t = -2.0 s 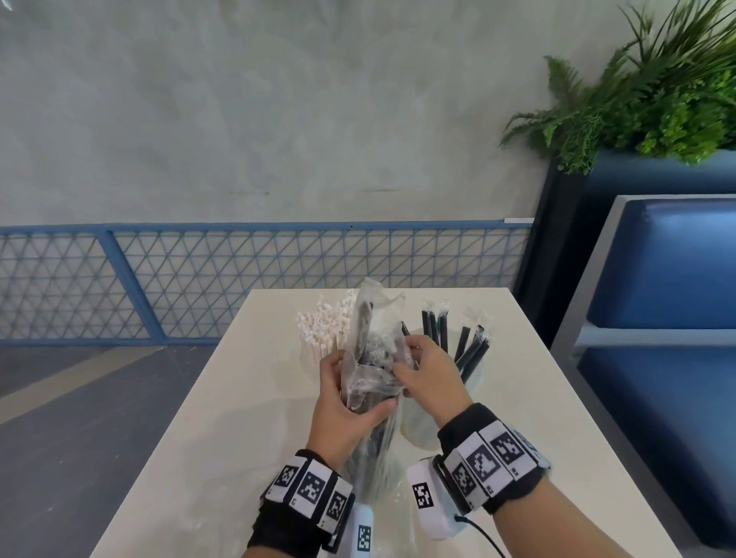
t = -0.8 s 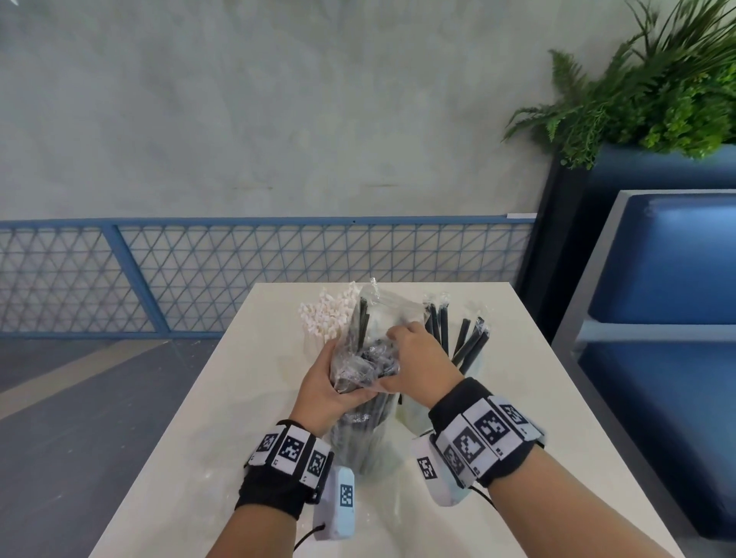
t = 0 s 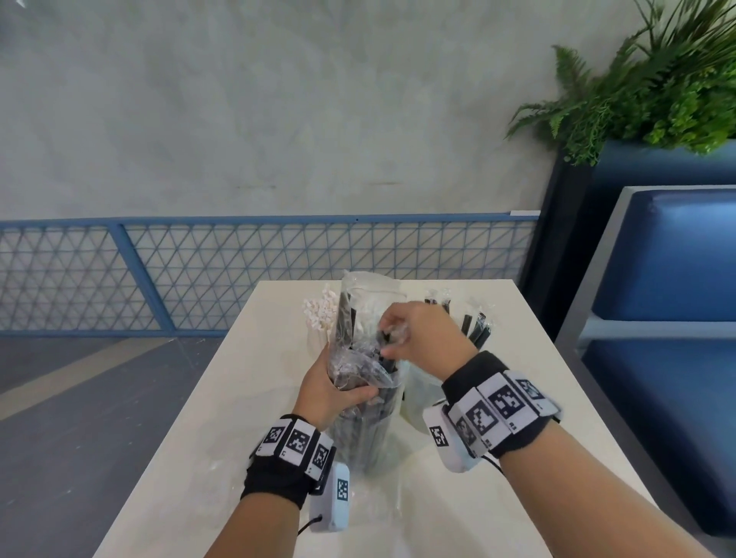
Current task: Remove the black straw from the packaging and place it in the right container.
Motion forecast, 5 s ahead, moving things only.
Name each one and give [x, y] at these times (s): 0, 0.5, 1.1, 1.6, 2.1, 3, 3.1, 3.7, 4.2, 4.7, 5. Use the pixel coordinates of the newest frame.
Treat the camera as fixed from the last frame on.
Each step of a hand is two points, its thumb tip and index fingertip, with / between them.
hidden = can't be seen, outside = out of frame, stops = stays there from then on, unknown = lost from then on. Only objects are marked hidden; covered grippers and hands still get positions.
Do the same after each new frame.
clear plastic bag: [366, 385] [372, 398] [365, 397] [364, 395] [368, 403] [369, 398] [367, 398] [365, 396] [365, 392] [376, 394] [378, 395]
bundle of wrapped black straws: hidden hidden [389, 334] [389, 327] [413, 300] [420, 285] [413, 284] [425, 266] [521, 267] [463, 309] [437, 344]
left hand: [374, 395]/[354, 350] [385, 405]/[362, 352] [375, 389]/[356, 355] [370, 391]/[356, 359] [372, 392]/[358, 362] [372, 359]/[357, 330] [375, 362]/[356, 330] [369, 359]/[353, 331] [354, 354]/[344, 334] [368, 356]/[351, 329] [365, 359]/[353, 331]
right hand: [381, 348]/[381, 330] [375, 372]/[374, 344] [365, 325]/[381, 278] [366, 329]/[386, 308] [393, 280]/[406, 268] [398, 259]/[413, 250] [391, 261]/[404, 250] [409, 234]/[418, 229] [545, 225]/[539, 227] [445, 285]/[465, 273] [415, 346]/[430, 335]

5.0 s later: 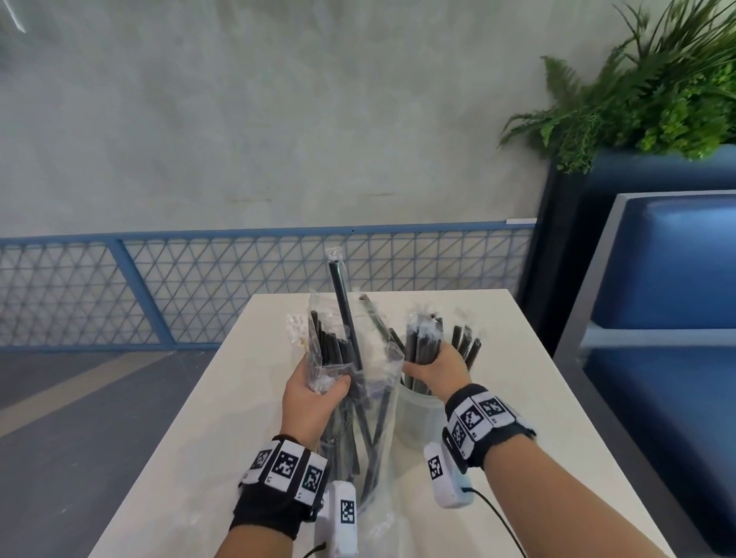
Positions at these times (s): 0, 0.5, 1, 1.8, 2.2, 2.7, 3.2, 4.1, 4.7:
clear plastic bag: [360, 414] [355, 416] [350, 429] [345, 438] [348, 437] [352, 435] [351, 436] [354, 431] [342, 419]
bundle of wrapped black straws: hidden hidden hidden [357, 403] [361, 391] [373, 343] [381, 327] [426, 300] [509, 238]
left hand: [347, 377]/[335, 348] [343, 378]/[331, 350] [357, 420]/[334, 368] [352, 429]/[344, 385] [354, 422]/[346, 397] [354, 406]/[343, 400] [358, 409]/[349, 396] [350, 404]/[342, 391] [334, 390]/[325, 389]
right hand: [401, 362]/[417, 350] [399, 316]/[394, 304] [354, 373]/[344, 355] [323, 411]/[331, 369] [334, 390]/[341, 364] [345, 331]/[358, 316] [348, 342]/[358, 337] [388, 299]/[398, 294] [460, 248]/[477, 244]

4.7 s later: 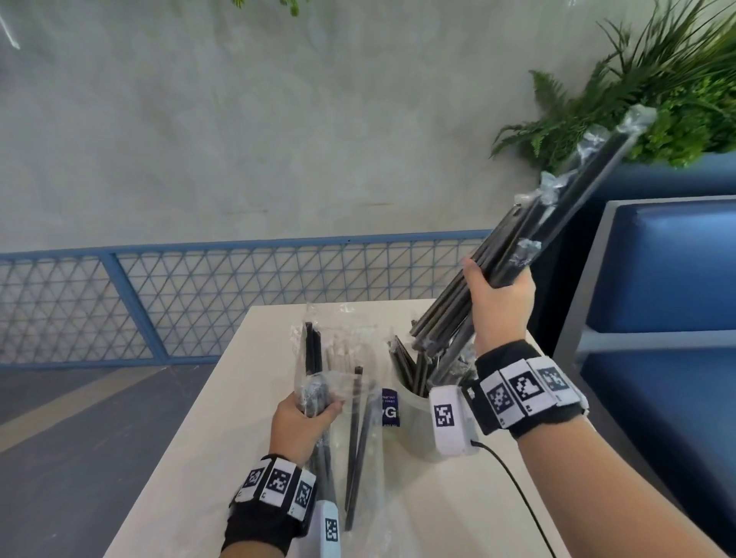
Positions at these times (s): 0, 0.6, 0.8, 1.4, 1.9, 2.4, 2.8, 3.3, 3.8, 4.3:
bundle of wrapped black straws: [512, 247] [429, 343] [430, 352] [423, 360] hidden hidden hidden hidden hidden hidden
bundle of wrapped black straws: [322, 420] [329, 420] [333, 420] [335, 422] [333, 422] [344, 431] [346, 433] [352, 439] [339, 434] [349, 435]
left hand: [340, 402]/[330, 401] [351, 403]/[344, 394] [353, 404]/[348, 394] [354, 406]/[348, 393] [354, 406]/[346, 389] [359, 418]/[349, 392] [357, 418]/[345, 398] [363, 439]/[358, 422] [357, 459]/[351, 434] [363, 453]/[368, 421]
right hand: [464, 257]/[480, 254] [404, 353]/[422, 336] [411, 319]/[435, 299] [403, 350]/[416, 325] [383, 362]/[385, 341] [384, 389]/[387, 360] [381, 396]/[379, 402] [351, 419]/[362, 403] [325, 444]/[341, 405] [326, 432]/[334, 388]

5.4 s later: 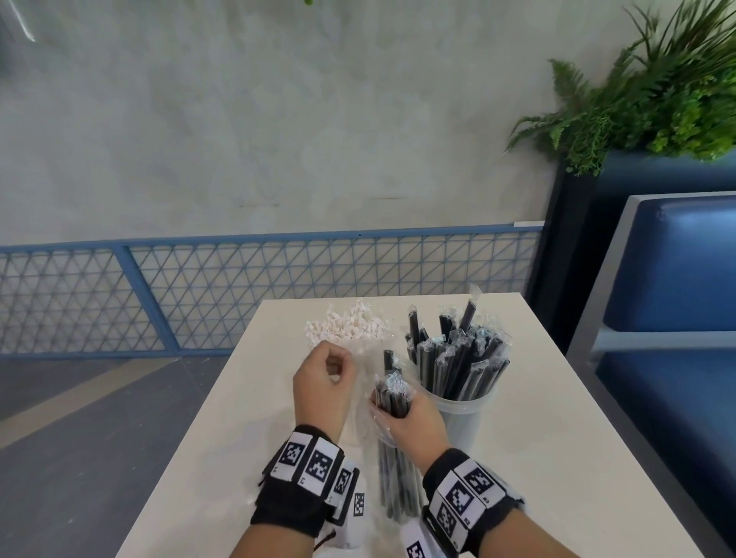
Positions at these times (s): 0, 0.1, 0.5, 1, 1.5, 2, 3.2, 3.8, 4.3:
clear plastic bag: [377, 431] [375, 433] [373, 416] [383, 403] [358, 415] [348, 397] [358, 515] [344, 529] [351, 536]
bundle of wrapped black straws: [397, 439] [396, 438] [390, 392] [437, 330] [497, 290] [433, 349] hidden hidden hidden
left hand: [349, 358]/[352, 362] [350, 358]/[350, 364] [407, 443]/[400, 429] [397, 431]/[387, 404] [355, 422]/[350, 416] [355, 405]/[348, 400] [320, 443]/[298, 442] [298, 477]/[272, 455] outside/[367, 495]
right hand: [364, 403]/[372, 393] [361, 405]/[370, 393] [371, 360]/[375, 354] [405, 327]/[409, 321] [465, 281]/[477, 276] [412, 360]/[426, 348] [434, 484]/[434, 497] [400, 496]/[406, 456] outside/[413, 497]

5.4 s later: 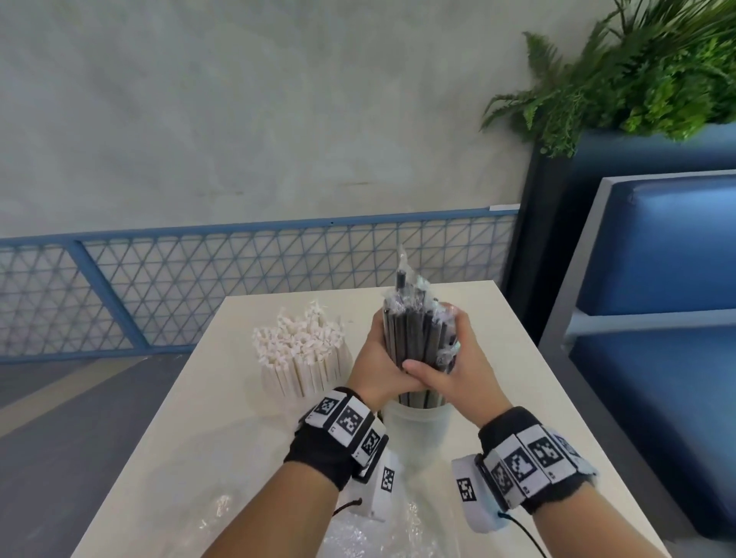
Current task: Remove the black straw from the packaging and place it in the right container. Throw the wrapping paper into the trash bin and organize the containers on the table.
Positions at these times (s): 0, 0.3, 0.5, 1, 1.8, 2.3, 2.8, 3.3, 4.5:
clear plastic bag: [333, 523] [333, 523] [333, 523] [333, 523] [333, 523] outside outside [193, 497] hidden
left hand: [440, 383]/[408, 315] [435, 343]/[388, 253] [430, 367]/[418, 302] [428, 393]/[402, 331] [431, 422]/[382, 346] [292, 524]/[299, 479] outside [262, 514]/[256, 481] unknown
right hand: [403, 363]/[431, 308] [418, 334]/[434, 279] [413, 346]/[404, 319] [407, 384]/[419, 312] [408, 404]/[470, 348] [351, 519]/[347, 478] [337, 506]/[330, 513] [339, 477]/[334, 479] unknown

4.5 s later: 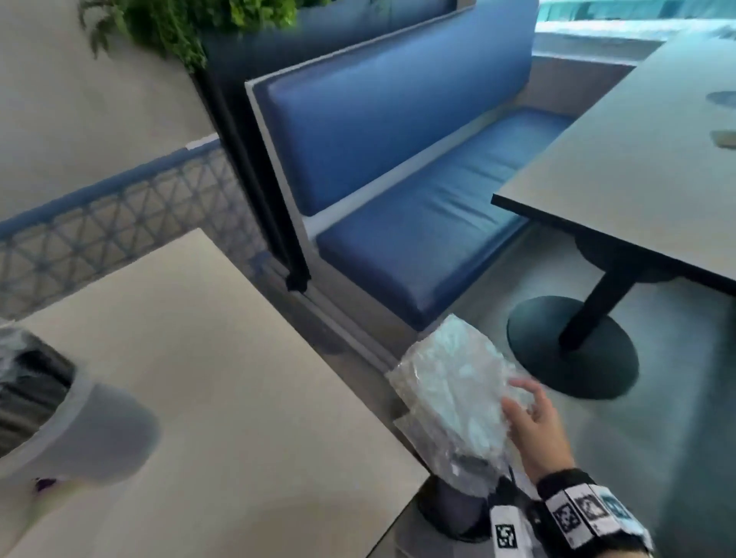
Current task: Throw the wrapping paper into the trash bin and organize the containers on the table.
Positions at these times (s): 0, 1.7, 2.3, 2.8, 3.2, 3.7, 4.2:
plastic container of black straws: [63, 420] [63, 420] [63, 420] [63, 420] [67, 419] [28, 352] [30, 335]

